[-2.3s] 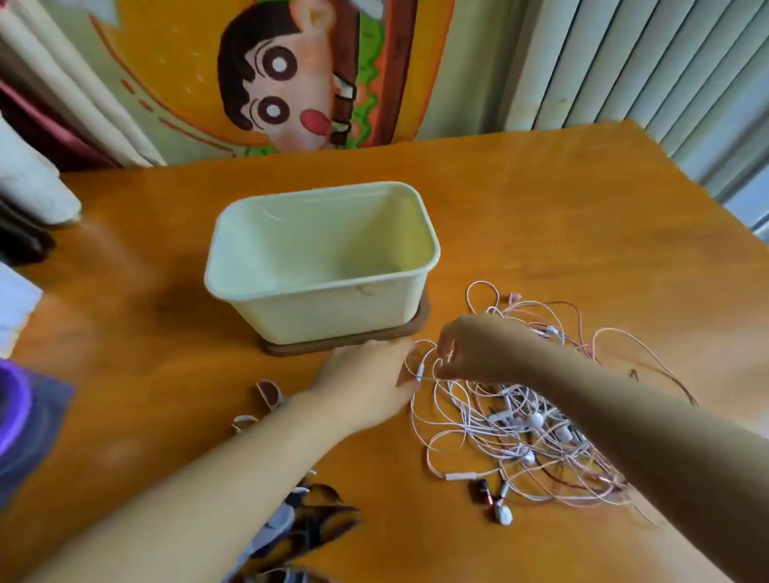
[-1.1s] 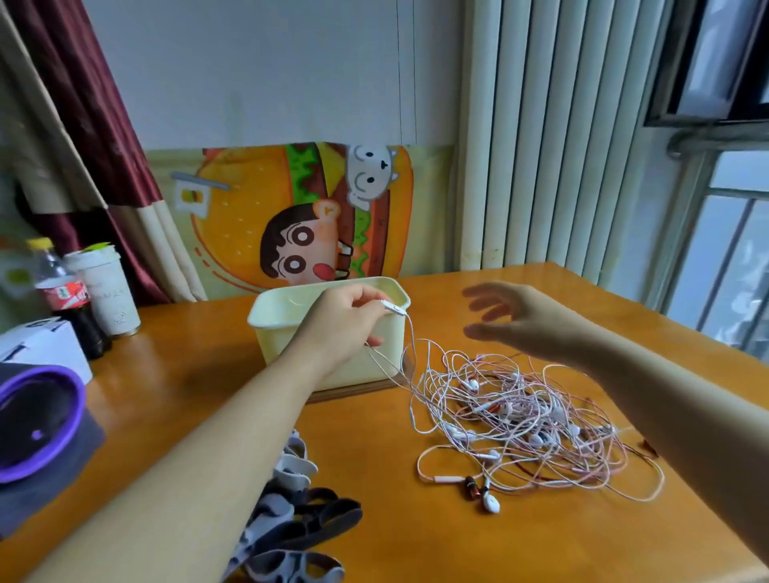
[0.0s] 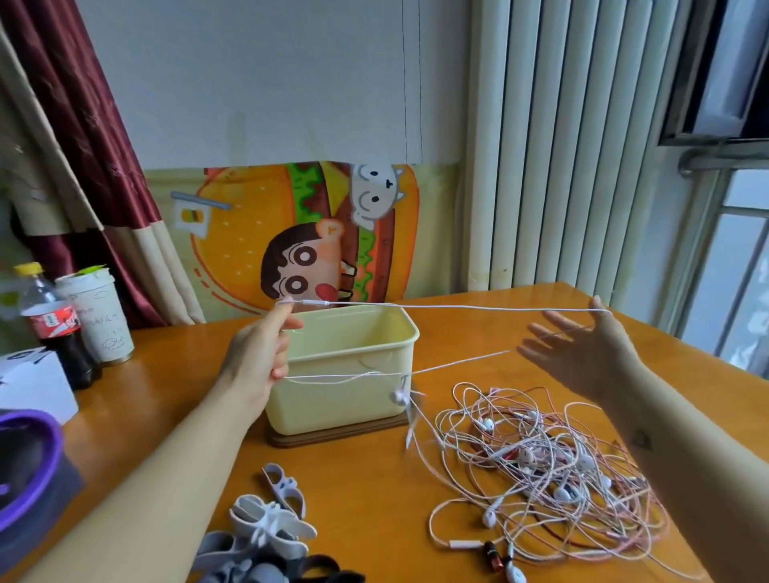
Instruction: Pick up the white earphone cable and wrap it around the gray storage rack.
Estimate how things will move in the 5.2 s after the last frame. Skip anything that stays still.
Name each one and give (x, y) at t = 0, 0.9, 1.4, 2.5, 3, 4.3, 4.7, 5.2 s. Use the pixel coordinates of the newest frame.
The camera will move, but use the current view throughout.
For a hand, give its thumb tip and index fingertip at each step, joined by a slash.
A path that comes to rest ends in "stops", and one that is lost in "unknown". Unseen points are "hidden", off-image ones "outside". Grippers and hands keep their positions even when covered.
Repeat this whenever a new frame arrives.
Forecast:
white earphone cable: (330, 304) (368, 277) (310, 177) (245, 300) (288, 356) (339, 293) (365, 276) (347, 290)
gray cable storage rack: (284, 487) (284, 487) (284, 487) (284, 487) (284, 487) (314, 388) (306, 384) (291, 380)
left hand: (288, 297)/(303, 324) (331, 260)/(360, 256) (258, 179)/(283, 164) (226, 282)/(242, 266) (265, 354)/(277, 360) (310, 392)/(304, 389) (310, 399)/(309, 399) (285, 368)/(305, 377)
right hand: (587, 295)/(533, 311) (479, 385)/(463, 315) (491, 355)/(493, 367) (346, 426)/(342, 400) (275, 366)/(289, 380) (352, 292)/(335, 312) (384, 268)/(357, 287) (349, 268)/(345, 294)

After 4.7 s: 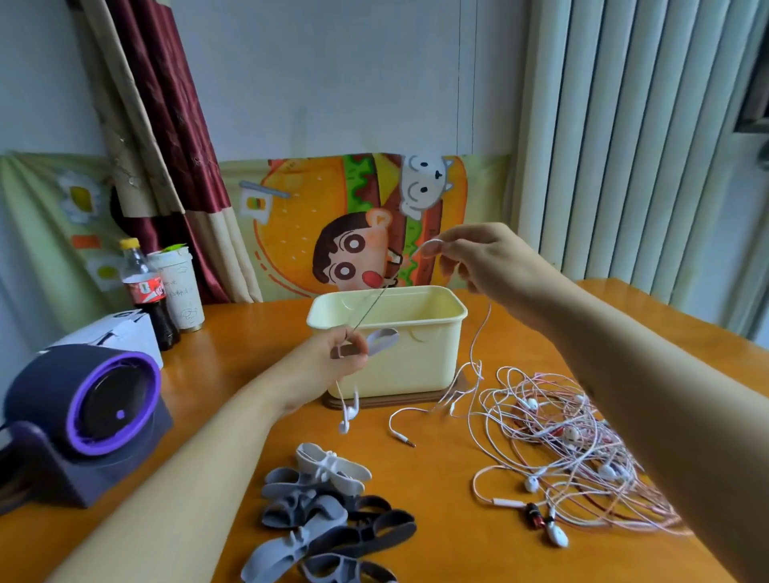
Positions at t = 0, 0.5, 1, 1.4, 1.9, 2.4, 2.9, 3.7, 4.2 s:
white earphone cable: (427, 245) (413, 254) (433, 298) (407, 264) (387, 282) (383, 232) (399, 260) (383, 334) (368, 340)
gray cable storage rack: (367, 344) (351, 341) (333, 317) (392, 311) (394, 331) (405, 331) (408, 383) (368, 326) (360, 332)
left hand: (368, 358)/(369, 357) (346, 332)/(363, 340) (336, 323)/(345, 312) (388, 311)/(394, 282) (400, 332)/(409, 325) (409, 333)/(421, 325) (420, 381)/(434, 370) (368, 322)/(380, 311) (360, 333)/(370, 320)
right hand: (444, 238)/(419, 255) (416, 234)/(410, 258) (421, 274)/(431, 305) (402, 247)/(414, 265) (385, 262)/(395, 282) (371, 184)/(383, 206) (389, 169)/(397, 188) (387, 327)/(382, 335) (364, 347)/(364, 347)

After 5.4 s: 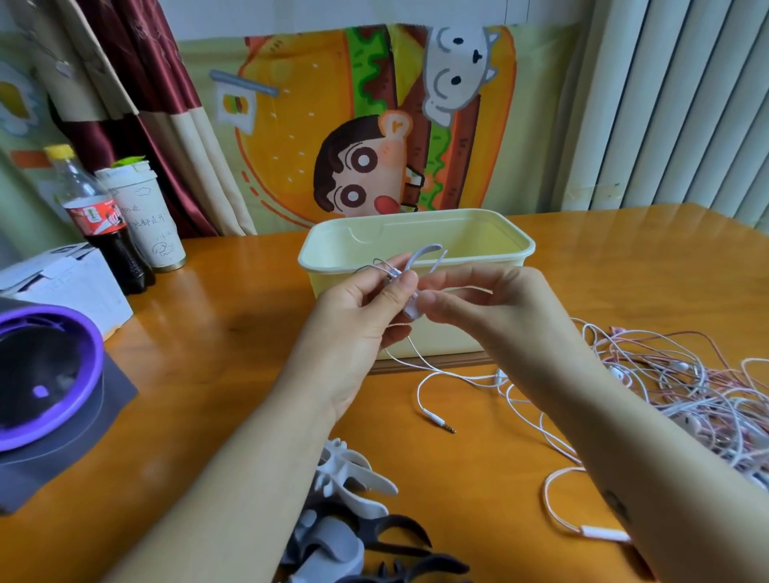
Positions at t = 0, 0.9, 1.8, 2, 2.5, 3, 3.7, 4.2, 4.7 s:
white earphone cable: (406, 295) (410, 272) (419, 301) (422, 311) (457, 383) (447, 364) (430, 354) (405, 316) (418, 296)
gray cable storage rack: (406, 276) (412, 263) (420, 278) (425, 296) (468, 393) (455, 347) (436, 335) (406, 300) (415, 279)
left hand: (413, 271)/(424, 250) (413, 266)/(418, 248) (422, 286)/(436, 275) (431, 300)/(441, 284) (465, 403)/(487, 376) (469, 367)/(452, 314) (450, 348)/(457, 308) (401, 301)/(416, 283) (407, 280)/(419, 268)
right hand: (413, 297)/(415, 286) (423, 290)/(418, 274) (426, 306)/(429, 302) (434, 317)/(451, 315) (431, 308)/(428, 353) (438, 328)/(458, 344) (423, 308)/(407, 338) (430, 307)/(414, 324) (422, 301)/(433, 270)

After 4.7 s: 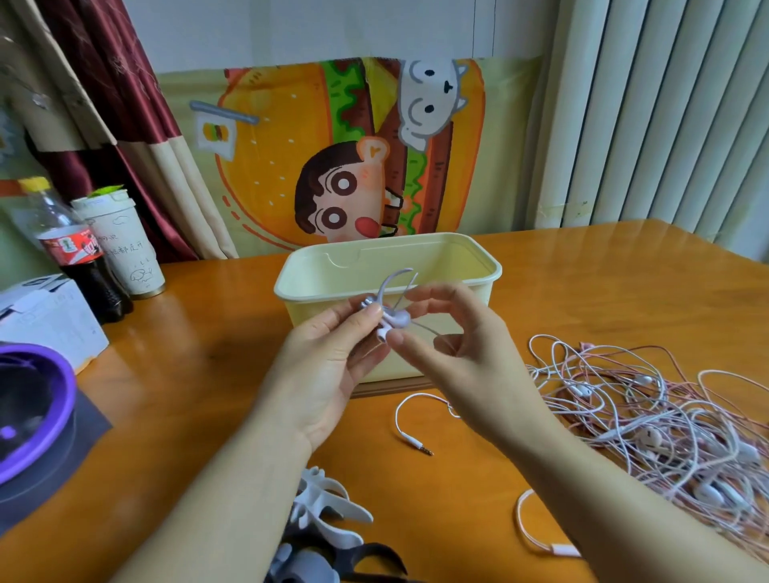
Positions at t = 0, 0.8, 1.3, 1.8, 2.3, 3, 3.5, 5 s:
white earphone cable: (387, 325) (405, 323) (407, 329) (406, 316) (399, 327) (444, 317) (391, 308) (470, 351)
gray cable storage rack: (384, 308) (388, 315) (390, 323) (387, 310) (380, 320) (422, 312) (375, 311) (454, 354)
left hand: (375, 309)/(389, 297) (383, 309)/(396, 290) (390, 317)/(411, 303) (383, 312)/(399, 293) (393, 316)/(399, 304) (441, 332)/(440, 292) (378, 303)/(393, 291) (444, 356)/(456, 331)
right hand: (390, 330)/(401, 299) (405, 333)/(399, 297) (402, 334)/(391, 298) (409, 342)/(407, 363) (424, 319)/(415, 337) (430, 308)/(439, 345) (404, 363)/(405, 385) (460, 276)/(460, 296)

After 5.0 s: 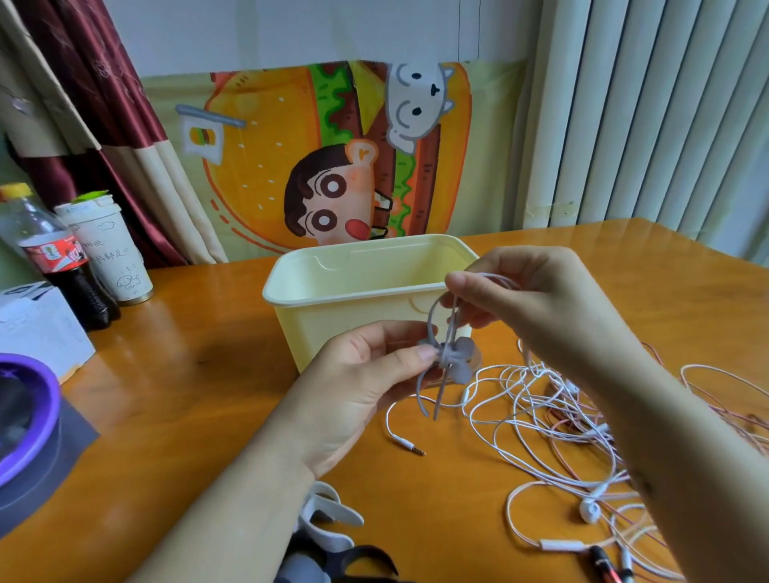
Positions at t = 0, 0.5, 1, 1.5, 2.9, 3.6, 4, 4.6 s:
white earphone cable: (457, 351) (414, 309) (378, 307) (456, 353) (405, 322) (457, 359) (457, 353) (384, 298)
gray cable storage rack: (441, 355) (400, 312) (366, 311) (445, 363) (391, 321) (444, 360) (441, 349) (373, 302)
left hand: (431, 357)/(443, 332) (398, 315)/(412, 290) (368, 311)/(378, 291) (443, 371)/(446, 343) (396, 329)/(394, 306) (448, 369)/(456, 337) (434, 359)/(453, 326) (366, 310)/(378, 277)
right hand: (445, 277)/(446, 297) (404, 321)/(424, 369) (400, 356)/(383, 365) (450, 300)/(456, 310) (406, 353)/(408, 380) (451, 280)/(460, 307) (450, 276)/(449, 316) (410, 351)/(385, 357)

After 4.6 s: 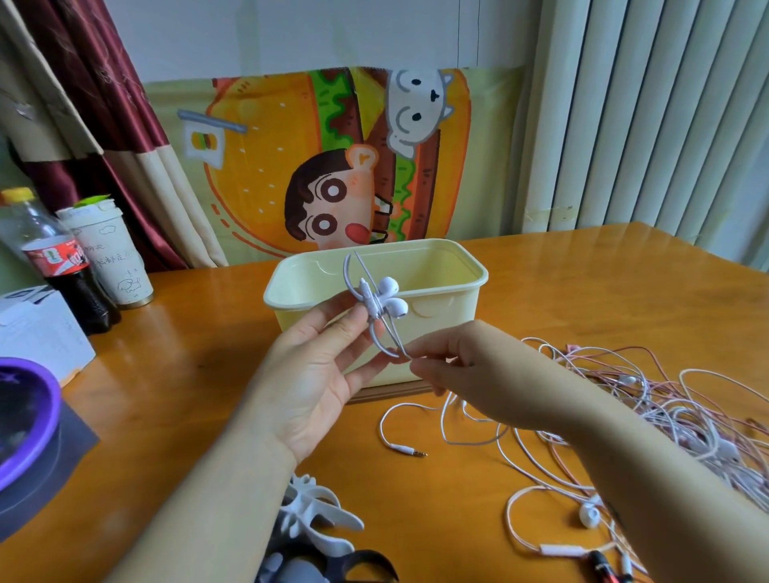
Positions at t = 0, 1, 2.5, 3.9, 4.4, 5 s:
white earphone cable: (384, 303) (448, 370) (448, 386) (394, 326) (445, 369) (390, 297)
gray cable storage rack: (374, 307) (436, 367) (437, 383) (380, 324) (432, 366) (381, 299)
left hand: (367, 315)/(378, 282) (428, 378)/(438, 345) (428, 391)/(439, 362) (378, 333)/(384, 307) (426, 376)/(434, 346) (379, 310)/(391, 276)
right hand: (410, 356)/(385, 361) (442, 290)/(452, 308) (437, 317)/(463, 321) (390, 354)/(406, 386) (444, 281)/(449, 302) (404, 318)/(423, 364)

